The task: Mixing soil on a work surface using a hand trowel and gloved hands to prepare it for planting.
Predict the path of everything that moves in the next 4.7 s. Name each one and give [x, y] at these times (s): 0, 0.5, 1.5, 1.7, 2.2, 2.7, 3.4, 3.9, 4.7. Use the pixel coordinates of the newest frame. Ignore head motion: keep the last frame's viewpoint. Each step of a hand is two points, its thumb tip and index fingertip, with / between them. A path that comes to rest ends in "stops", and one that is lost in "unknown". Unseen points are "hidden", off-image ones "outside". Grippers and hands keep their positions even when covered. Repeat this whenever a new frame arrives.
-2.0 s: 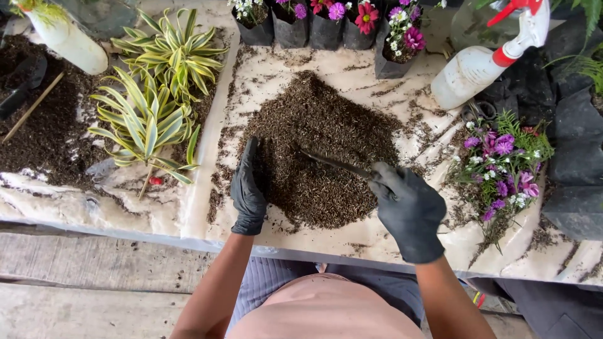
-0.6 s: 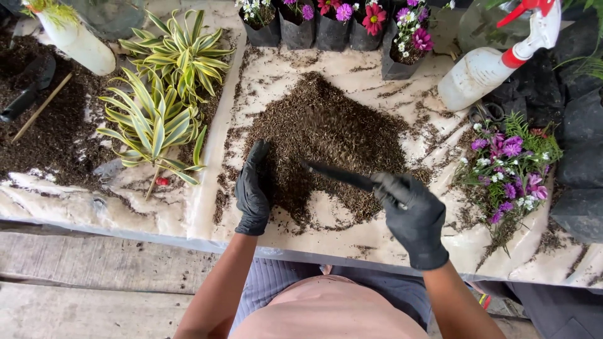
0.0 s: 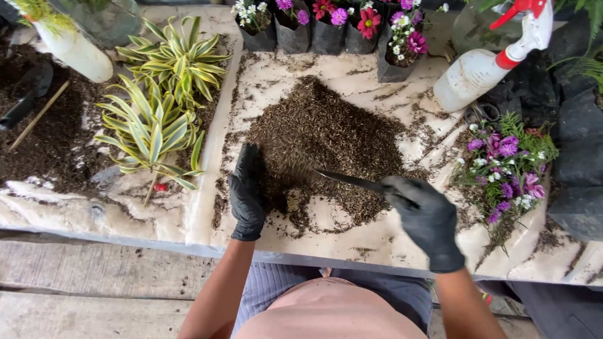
dark metal hand trowel: [363, 183] [380, 187] [393, 118] [359, 87] [337, 99] [348, 159] [387, 124] [408, 109] [359, 134]
pile of brown soil mixed with husks: [322, 146] [319, 145] [317, 149] [317, 148] [323, 156] [321, 161] [329, 158] [329, 160] [326, 170]
left hand: [234, 170]/[245, 142] [235, 171]/[246, 148] [258, 130]/[243, 109] [268, 100]/[256, 86] [281, 104]/[281, 97] [269, 149]/[257, 132] [276, 129]/[264, 123] [282, 92]/[278, 78] [275, 140]/[287, 125]
right hand: [385, 202]/[387, 183] [414, 189]/[404, 179] [406, 139]/[411, 131] [371, 101]/[377, 99] [354, 115]/[352, 101] [376, 180]/[371, 159] [391, 143]/[397, 141] [407, 130]/[411, 123] [382, 159]/[386, 134]

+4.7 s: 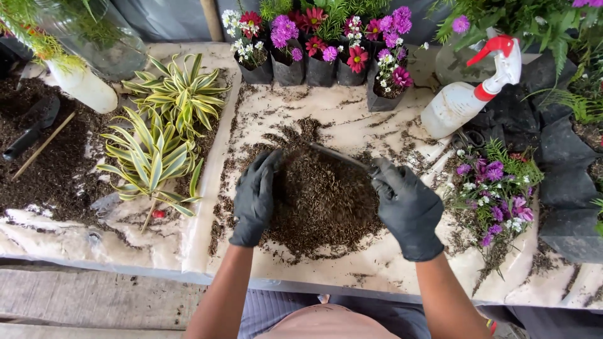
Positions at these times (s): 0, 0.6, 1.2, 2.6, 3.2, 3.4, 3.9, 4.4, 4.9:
dark metal hand trowel: [351, 161] [348, 200] [329, 210] [319, 205] [334, 205] [338, 236] [330, 210] [365, 236] [412, 187]
pile of brown soil mixed with husks: [320, 196] [316, 193] [317, 189] [316, 188] [314, 190] [316, 190] [314, 184] stops
left hand: [270, 167]/[283, 152] [250, 201]/[245, 171] [248, 189]/[245, 167] [245, 194]/[247, 170] [250, 191]/[248, 170] [249, 193]/[249, 172] [245, 201]/[251, 173] [253, 197]/[252, 174] [258, 187]/[242, 176]
right hand: [374, 184]/[376, 161] [373, 215]/[374, 199] [355, 226]/[355, 210] [339, 217]/[336, 204] [352, 222]/[348, 205] [366, 246]/[360, 229] [358, 225]/[354, 212] [390, 243]/[388, 233] [429, 209]/[439, 200]

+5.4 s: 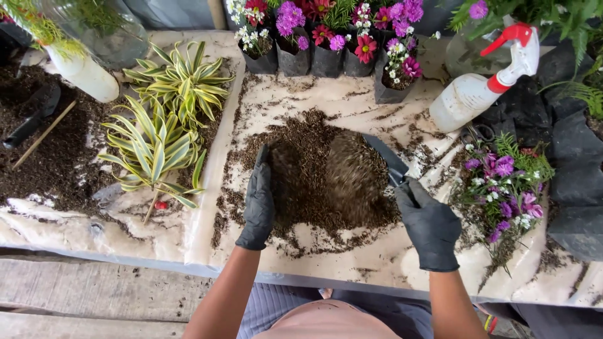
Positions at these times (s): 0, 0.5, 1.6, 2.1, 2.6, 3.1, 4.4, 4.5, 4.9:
dark metal hand trowel: [392, 162] [337, 115] [359, 186] [327, 185] [312, 203] [341, 220] [401, 165] [403, 165] [383, 156]
pile of brown soil mixed with husks: [322, 177] [323, 183] [325, 193] [327, 184] [325, 186] [323, 189] stops
left hand: [263, 162]/[254, 145] [280, 129]/[270, 128] [280, 182]/[267, 155] [268, 176]/[255, 160] [239, 183]/[239, 167] [240, 197]/[245, 168] [247, 189]/[253, 163] [248, 191]/[252, 165] [247, 194]/[257, 164]
right hand: [395, 191]/[408, 184] [357, 119]/[363, 122] [385, 201]/[385, 182] [346, 202]/[349, 185] [333, 215]/[332, 202] [368, 233]/[369, 219] [404, 196]/[422, 184] [412, 193]/[427, 186] [385, 177]/[392, 174]

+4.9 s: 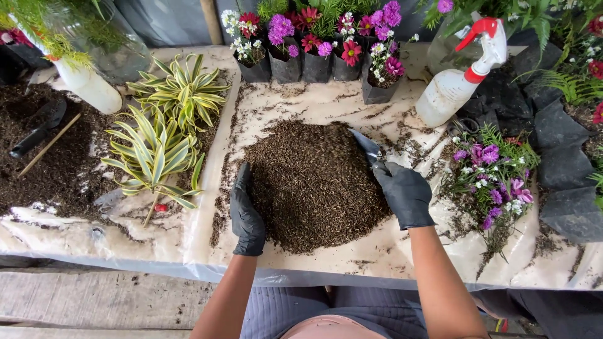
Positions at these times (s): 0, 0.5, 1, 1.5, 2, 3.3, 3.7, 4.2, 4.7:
dark metal hand trowel: [369, 149] [374, 123] [333, 131] [300, 116] [320, 133] [315, 185] [419, 168] [369, 158] [347, 128]
left hand: [240, 186]/[249, 160] [247, 180]/[249, 162] [249, 188]/[243, 168] [242, 191]/[238, 167] [239, 178]/[233, 155] [251, 176]/[244, 159] [247, 167]/[231, 147] [275, 146]/[270, 135] [261, 145]/[252, 135]
right hand: [372, 167]/[380, 166] [390, 139]/[395, 143] [348, 138]/[351, 136] [317, 120]/[326, 128] [351, 134]/[345, 119] [346, 196]/[341, 179] [431, 192]/[440, 186] [375, 181]/[381, 175] [357, 142]/[365, 143]

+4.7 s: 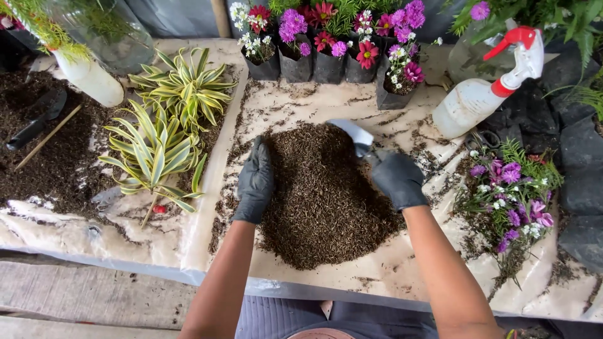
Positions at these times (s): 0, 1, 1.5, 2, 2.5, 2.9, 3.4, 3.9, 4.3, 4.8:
dark metal hand trowel: [358, 137] [363, 194] [351, 197] [352, 210] [320, 284] [346, 214] [367, 245] [437, 212] [394, 202] [381, 136]
pile of brown soil mixed with husks: [320, 196] [312, 195] [308, 194] [306, 200] [308, 197] [304, 194] [303, 184] [311, 189] [312, 186] [317, 186]
left hand: [265, 152]/[256, 140] [265, 190]/[264, 165] [255, 195]/[257, 167] [251, 193]/[248, 166] [227, 231]/[232, 208] [242, 237]/[237, 212] [295, 229]/[246, 196] [264, 197]/[231, 172] [284, 194]/[262, 172] [245, 138]/[248, 124]
right hand: [368, 153]/[376, 153] [396, 214]/[395, 199] [390, 216]/[382, 196] [396, 232]/[387, 211] [360, 289]/[348, 273] [380, 233]/[381, 218] [402, 239]/[394, 231] [451, 249]/[462, 231] [389, 233]/[400, 227] [391, 169]/[398, 165]

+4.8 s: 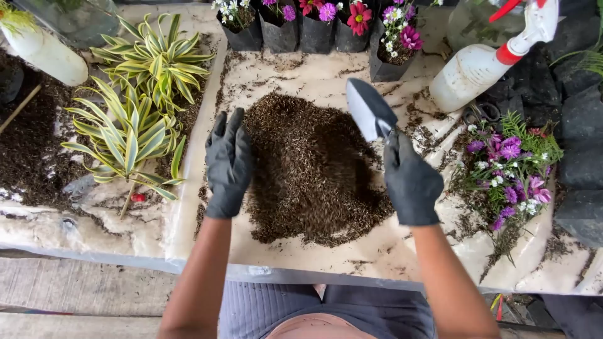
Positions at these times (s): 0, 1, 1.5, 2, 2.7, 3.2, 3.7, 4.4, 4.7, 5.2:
dark metal hand trowel: [374, 113] [339, 148] [350, 180] [377, 133] [352, 114] [283, 106] [341, 132] [325, 167] [327, 188] [334, 189]
pile of brown soil mixed with husks: [306, 169] [312, 181] [311, 175] [312, 174] [324, 180] [312, 183] [329, 181] [316, 179] stops
left hand: [224, 119]/[225, 103] [250, 151]/[263, 134] [211, 182]/[226, 153] [204, 155]/[208, 122] [281, 154]/[286, 128] [327, 245]/[254, 186] [317, 200]/[256, 158] [237, 160]/[237, 135] [236, 154]/[237, 137] [241, 168]/[230, 144]
right hand: [385, 149]/[392, 144] [377, 163]/[369, 139] [390, 202]/[381, 177] [412, 160]/[408, 141] [386, 140]/[386, 126] [306, 109]/[319, 114] [394, 131]/[379, 113] [358, 193]/[353, 171] [364, 213]/[359, 190] [371, 214]/[365, 188]

